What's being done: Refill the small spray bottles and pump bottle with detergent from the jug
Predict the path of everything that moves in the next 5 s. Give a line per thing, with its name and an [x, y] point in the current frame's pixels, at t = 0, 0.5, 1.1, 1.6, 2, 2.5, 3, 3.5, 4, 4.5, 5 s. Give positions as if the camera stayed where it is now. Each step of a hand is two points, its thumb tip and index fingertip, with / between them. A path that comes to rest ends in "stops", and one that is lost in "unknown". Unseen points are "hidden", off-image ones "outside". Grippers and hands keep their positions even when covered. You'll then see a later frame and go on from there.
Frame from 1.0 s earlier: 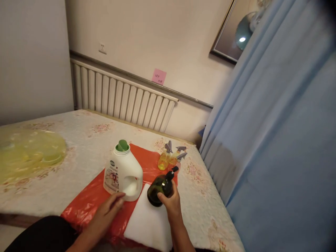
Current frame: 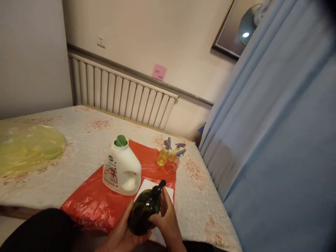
dark green pump bottle: [144, 211] [143, 214] [142, 216] [143, 217] [143, 218] [142, 218] [141, 218] [139, 218] [133, 218] [132, 215] [139, 210]
black pump head with tube: [160, 187] [163, 193] [161, 192] [160, 192] [164, 189] [179, 184] [183, 184] [182, 176] [156, 164] [147, 176] [148, 176]
left hand: [139, 202]/[149, 205] [138, 203]/[148, 205] [138, 204]/[149, 209] [138, 204]/[149, 210] [137, 205]/[148, 210] [136, 206]/[145, 211] [136, 206]/[145, 210] [133, 206]/[143, 210] [129, 207]/[137, 208] [127, 206]/[135, 205] [134, 201]/[143, 200]
right hand: [148, 215]/[157, 185] [156, 201]/[159, 193] [154, 205]/[156, 189] [155, 202]/[156, 188] [158, 198]/[160, 185] [174, 187]/[177, 179] [178, 187]/[181, 179] [181, 178]/[184, 172] [157, 170]/[155, 165] [152, 180]/[149, 175] [141, 231]/[146, 194]

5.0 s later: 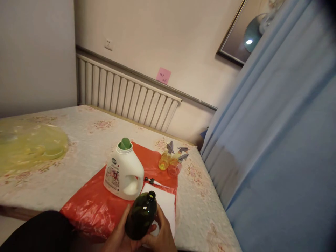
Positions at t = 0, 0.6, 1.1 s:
dark green pump bottle: [141, 216] [146, 220] [154, 218]
left hand: [136, 207]/[145, 205] [134, 208]/[152, 209] [141, 208]/[146, 202]
right hand: [143, 240]/[149, 200] [144, 244]/[154, 202] [148, 239]/[159, 204]

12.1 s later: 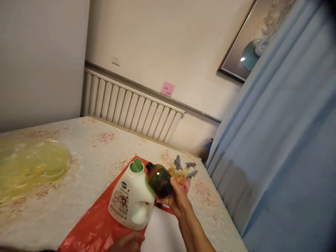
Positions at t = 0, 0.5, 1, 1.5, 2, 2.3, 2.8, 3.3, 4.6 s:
dark green pump bottle: [160, 181] [162, 237] [158, 241] [163, 233] stops
black pump head with tube: [160, 205] [160, 205] [160, 205] [160, 205] [159, 200] [162, 198] [185, 186] [187, 193] [197, 201]
right hand: [171, 176]/[163, 179] [178, 233]/[163, 224] [176, 238]/[172, 234] [170, 206]/[168, 199] [161, 204]/[160, 201] [163, 203]/[161, 199] [183, 192]/[180, 185] [185, 199]/[182, 191] [192, 208]/[191, 196]

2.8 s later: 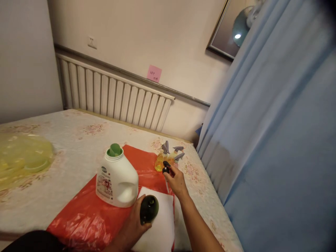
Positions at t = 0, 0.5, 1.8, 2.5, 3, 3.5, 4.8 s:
dark green pump bottle: [149, 209] [149, 209] [149, 209] [148, 209] [150, 208] [164, 179] [165, 177]
black pump head with tube: [166, 167] [167, 173] [169, 178] [156, 196] [158, 192] [173, 166] [170, 165]
left hand: [146, 222]/[145, 196] [146, 222]/[145, 196] [146, 222]/[145, 196] [146, 222]/[145, 196] [151, 218]/[147, 193] [145, 214]/[147, 204] [140, 211]/[142, 189]
right hand: [165, 172]/[163, 167] [166, 178]/[163, 172] [165, 184]/[166, 174] [154, 203]/[152, 194] [148, 222]/[153, 193] [162, 180]/[168, 169] [159, 214]/[163, 189]

